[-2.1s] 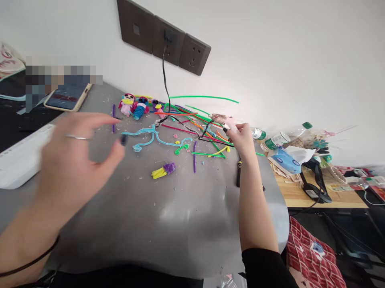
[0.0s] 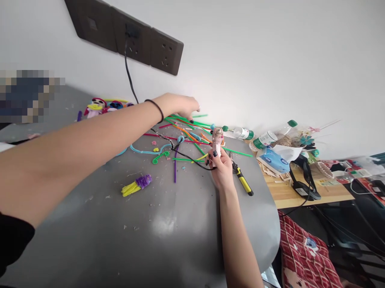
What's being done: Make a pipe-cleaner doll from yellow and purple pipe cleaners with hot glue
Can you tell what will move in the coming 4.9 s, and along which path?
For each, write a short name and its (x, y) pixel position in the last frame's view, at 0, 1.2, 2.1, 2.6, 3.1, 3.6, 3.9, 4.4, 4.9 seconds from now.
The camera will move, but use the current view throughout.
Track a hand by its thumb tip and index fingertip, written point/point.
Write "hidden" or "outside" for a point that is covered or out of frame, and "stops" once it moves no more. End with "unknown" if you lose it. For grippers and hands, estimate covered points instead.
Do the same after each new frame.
pink hot glue gun: (217, 142) (212, 144) (210, 146) (209, 146) (212, 145) (208, 147) (196, 149) (181, 155) (173, 162)
yellow and purple pipe-cleaner doll body: (137, 186) (137, 186) (137, 186) (137, 186) (137, 186) (137, 186) (137, 185) (132, 177) (131, 181)
left hand: (197, 118)/(201, 113) (204, 128)/(206, 132) (200, 134)/(206, 134) (200, 133)/(203, 134) (169, 105)/(171, 111) (157, 105)/(164, 108) (136, 188)/(136, 180) (127, 182)/(128, 179) (128, 183)/(130, 182)
right hand: (213, 152)/(212, 150) (211, 154)/(205, 153) (210, 154)/(201, 148) (207, 154)/(200, 149) (205, 155)/(207, 153) (202, 157)/(207, 153) (190, 162)/(197, 153) (175, 166)/(188, 160) (174, 171)/(179, 167)

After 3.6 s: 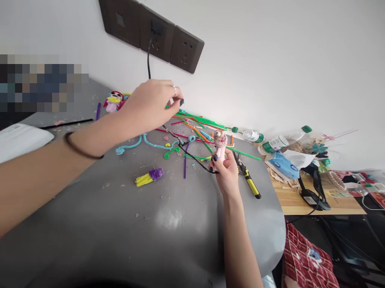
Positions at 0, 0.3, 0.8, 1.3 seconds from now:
pink hot glue gun: (220, 146) (209, 147) (193, 152) (185, 158)
yellow and purple pipe-cleaner doll body: (149, 177) (149, 177) (145, 169) (144, 172)
left hand: (176, 101)/(181, 104) (149, 179)/(149, 172) (141, 173)/(141, 170) (142, 173)/(143, 173)
right hand: (214, 155)/(218, 152) (202, 159)/(209, 151) (187, 162)/(200, 157) (185, 167)/(191, 163)

